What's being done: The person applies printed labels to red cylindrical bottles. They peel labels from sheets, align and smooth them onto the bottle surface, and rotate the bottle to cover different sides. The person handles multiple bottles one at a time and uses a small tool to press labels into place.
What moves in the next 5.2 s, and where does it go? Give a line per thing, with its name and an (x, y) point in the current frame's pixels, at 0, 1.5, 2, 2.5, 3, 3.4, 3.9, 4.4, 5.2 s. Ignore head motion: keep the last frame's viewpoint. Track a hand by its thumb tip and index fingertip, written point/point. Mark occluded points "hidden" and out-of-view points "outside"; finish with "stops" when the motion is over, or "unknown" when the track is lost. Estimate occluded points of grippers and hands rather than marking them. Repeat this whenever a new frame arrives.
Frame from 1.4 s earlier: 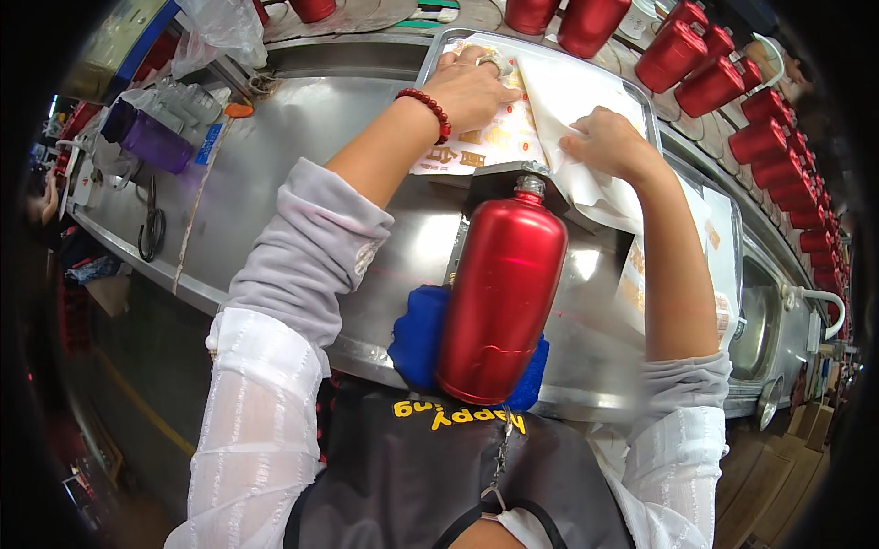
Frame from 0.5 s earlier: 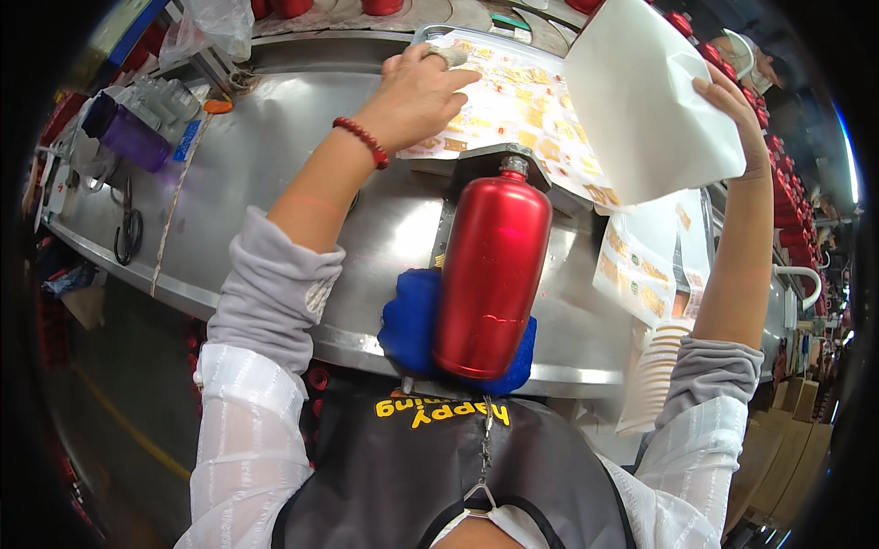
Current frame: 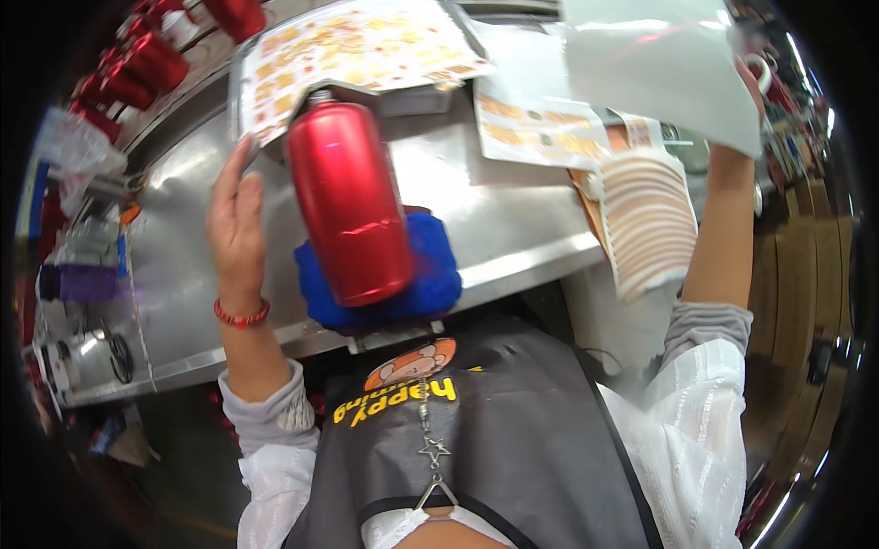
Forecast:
red bottle: (349, 199) (345, 206) (358, 205) (370, 203) (349, 196) (349, 197) (347, 200) (352, 201) (354, 204)
gold Chinese character label: hidden hidden hidden hidden (400, 82) (408, 150) (356, 190) (356, 180) (351, 183)
left hand: (249, 175)/(248, 142) (385, 300)/(300, 237) (394, 299)/(311, 235) (399, 299)/(321, 231) (397, 288)/(318, 209) (390, 285)/(298, 210) (388, 300)/(301, 215) (341, 207)/(294, 157) (345, 203)/(297, 152)
right hand: (713, 74)/(718, 50) (484, 26)/(460, 27) (397, 3)/(383, 3) outside (409, 22)/(435, 6) (440, 90)/(470, 69) (356, 134)/(372, 105) (330, 129)/(342, 108) (320, 133)/(332, 109)

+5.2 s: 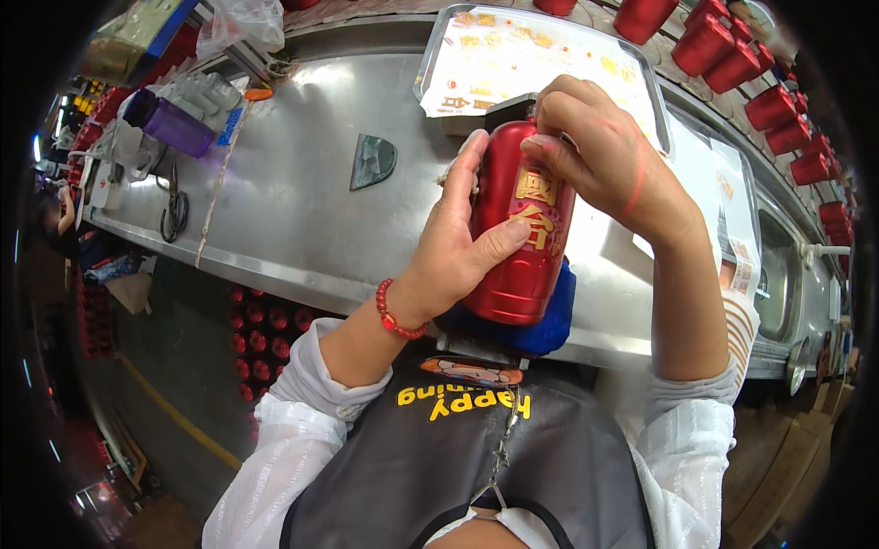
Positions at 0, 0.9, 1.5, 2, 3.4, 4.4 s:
left hand: (528, 222)/(488, 142) (515, 210)/(488, 144) (518, 151)/(508, 125) (527, 141)/(511, 126) (528, 140)/(516, 122) (536, 144)/(519, 116)
right hand: (534, 145)/(556, 132) (573, 174)/(589, 126) (539, 225)/(583, 155) (538, 225)/(582, 156) unknown

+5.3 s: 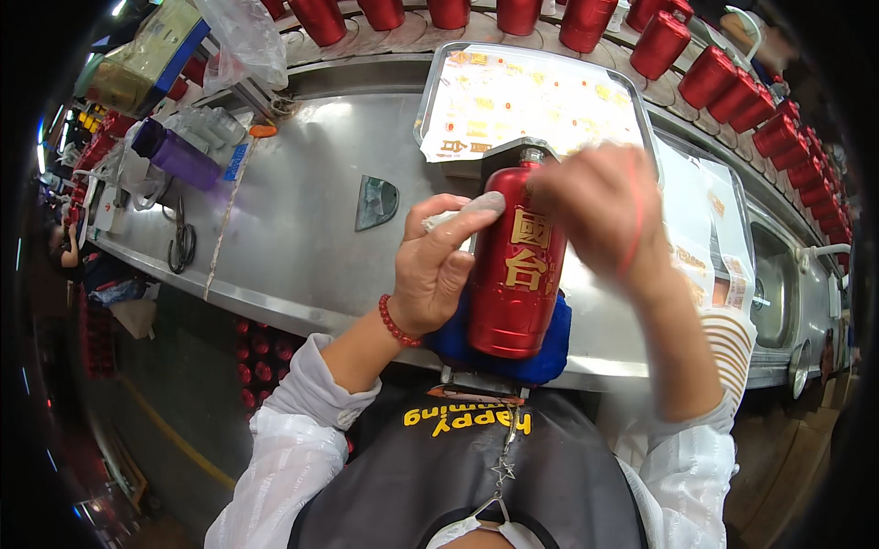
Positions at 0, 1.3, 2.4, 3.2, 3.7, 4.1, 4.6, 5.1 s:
gold Chinese character label: (529, 243) (530, 246) (534, 231) (513, 241) (507, 243) (512, 242) (514, 240) (505, 253)
dark green scraper: hidden (586, 284) (554, 229) hidden hidden hidden hidden hidden
left hand: (483, 261)/(493, 216) (527, 280)/(560, 219) (510, 339)/(475, 244) (517, 267)/(540, 207) (504, 283)/(529, 228) (511, 282)/(533, 225) (513, 285)/(538, 227) (508, 298)/(533, 245)
right hand: (543, 213)/(539, 193) (596, 258)/(593, 251) (552, 260)/(542, 240) (690, 273)/(682, 250) (697, 262)/(711, 288) (692, 252)/(707, 275) (718, 253)/(726, 255) (699, 167)/(704, 167)

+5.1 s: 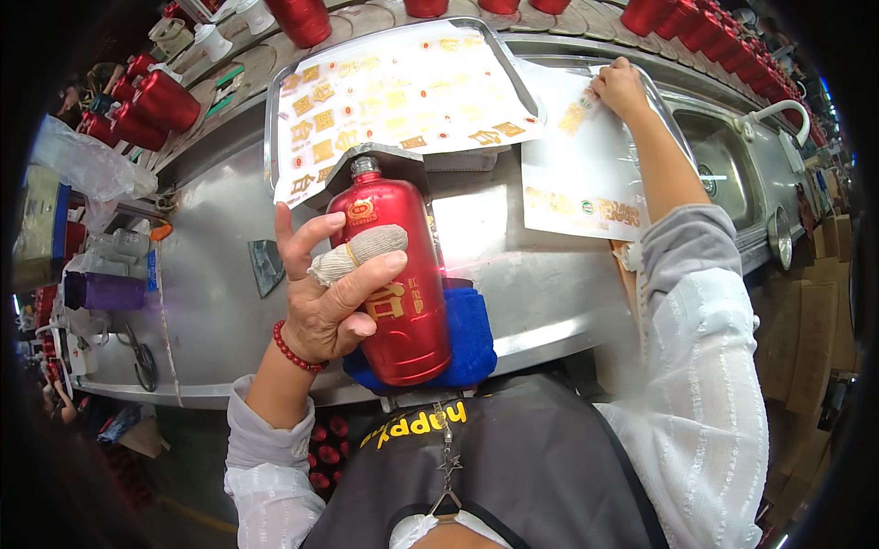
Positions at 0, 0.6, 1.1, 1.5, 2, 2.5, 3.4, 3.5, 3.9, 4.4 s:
gold Chinese character label: (379, 274) (395, 263) (385, 263) (374, 272) (374, 272) (374, 272) (374, 272) (374, 272) (376, 271) (390, 273)
gold dragon band label: (577, 113) (577, 174) (539, 199) (408, 377) (423, 321) (420, 319) (419, 314) (422, 312) (413, 317) (418, 318)
left hand: (380, 333)/(401, 256) (386, 298)/(419, 227) (372, 246)/(367, 159) (369, 382)/(358, 373) (373, 335)/(366, 335) (367, 326)/(360, 330) (366, 323)/(358, 325) (361, 316)/(357, 312) (401, 350)/(345, 262) (420, 369)/(357, 281)
right hand: (596, 77)/(601, 74) (616, 134)/(634, 138) (564, 184)/(599, 179) (478, 350)/(517, 330) (488, 296)/(510, 300) (484, 299)/(503, 307) (480, 295)/(494, 300) (488, 284)/(498, 284) (439, 335)/(469, 287) (459, 352)/(448, 301)

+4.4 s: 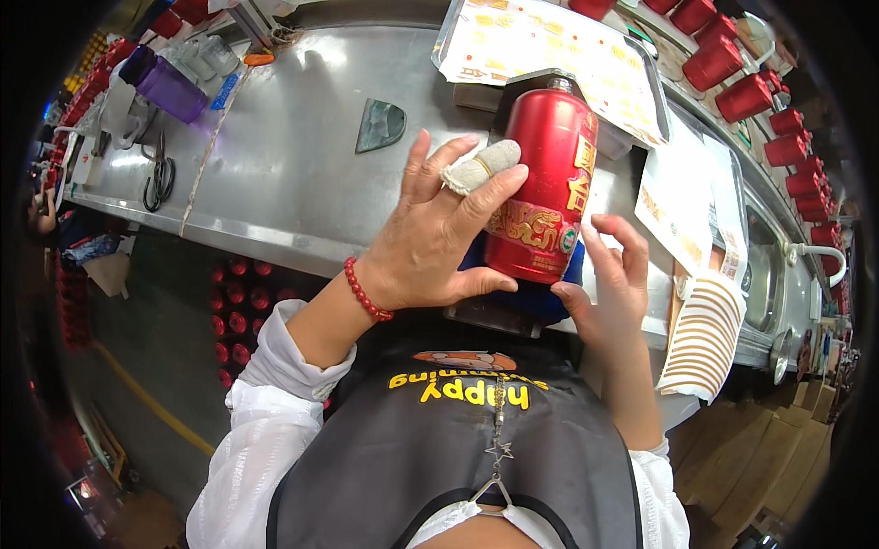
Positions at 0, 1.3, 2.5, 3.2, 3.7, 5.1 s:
red bottle: (543, 183) (541, 162) (538, 181) stops
gold Chinese character label: (582, 165) (579, 151) (510, 149) (513, 150) (509, 150) hidden
gold dragon band label: (543, 231) (546, 205) (525, 226) (541, 230) (528, 225) hidden
dark green scraper: hidden hidden hidden (585, 252) (617, 208) (565, 239)
left hand: (515, 283)/(516, 166) (551, 300)/(554, 228) (523, 281)/(488, 170) (512, 267)/(540, 228) (511, 267)/(493, 163) (531, 267)/(504, 155)
right hand: (548, 286)/(578, 227) (555, 285)/(563, 238) (590, 272)/(606, 233) (591, 226)/(592, 219) (598, 215)/(606, 197) (564, 206)/(578, 197)

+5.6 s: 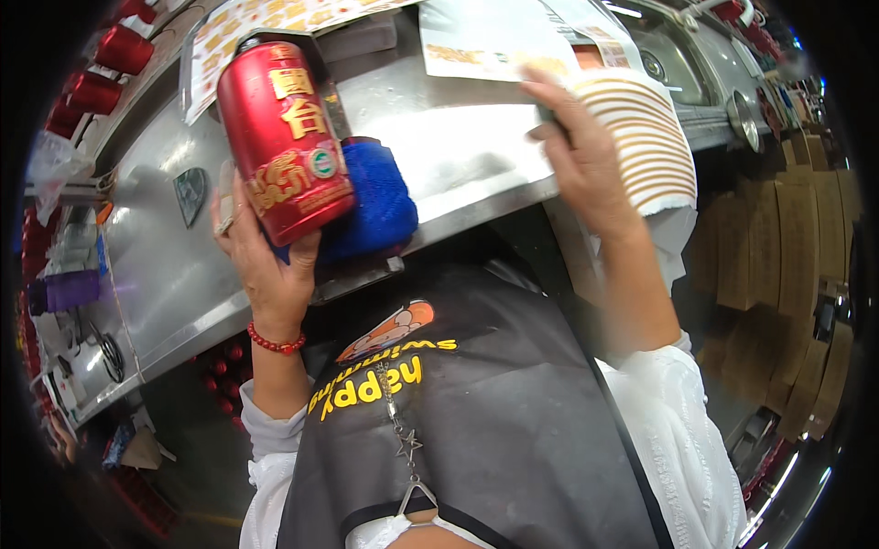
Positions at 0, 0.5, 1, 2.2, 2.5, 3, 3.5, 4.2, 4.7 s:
red bottle: (284, 140) (282, 137) (286, 136) (273, 140) (253, 154) (264, 144) (264, 144) (257, 149) (267, 142)
gold Chinese character label: (294, 96) (285, 97) (298, 95) (309, 84) (292, 95) (281, 85) (281, 85) (277, 89) (287, 89)
gold dragon band label: (299, 173) (292, 169) (299, 170) (302, 172) (284, 184) (290, 178) (290, 178) (284, 177) (293, 171)
thin gold strip label: hidden hidden hidden (397, 187) (333, 239) (321, 221) (335, 215) (334, 209) (334, 207)
left hand: (328, 227)/(246, 174) (314, 227)/(252, 179) (325, 226)/(251, 172) (342, 246)/(278, 182) (321, 263)/(303, 219) (295, 240)/(283, 232) (281, 251)/(257, 206) (298, 212)/(252, 178) (306, 207)/(254, 177)
right hand: (548, 124)/(523, 87) (588, 85)/(585, 75) (595, 80)/(592, 75) (425, 188)/(429, 180) (373, 228)/(368, 216) (361, 210)/(375, 198) (365, 209)/(381, 196) (358, 198)/(378, 183) (355, 200)/(379, 183)

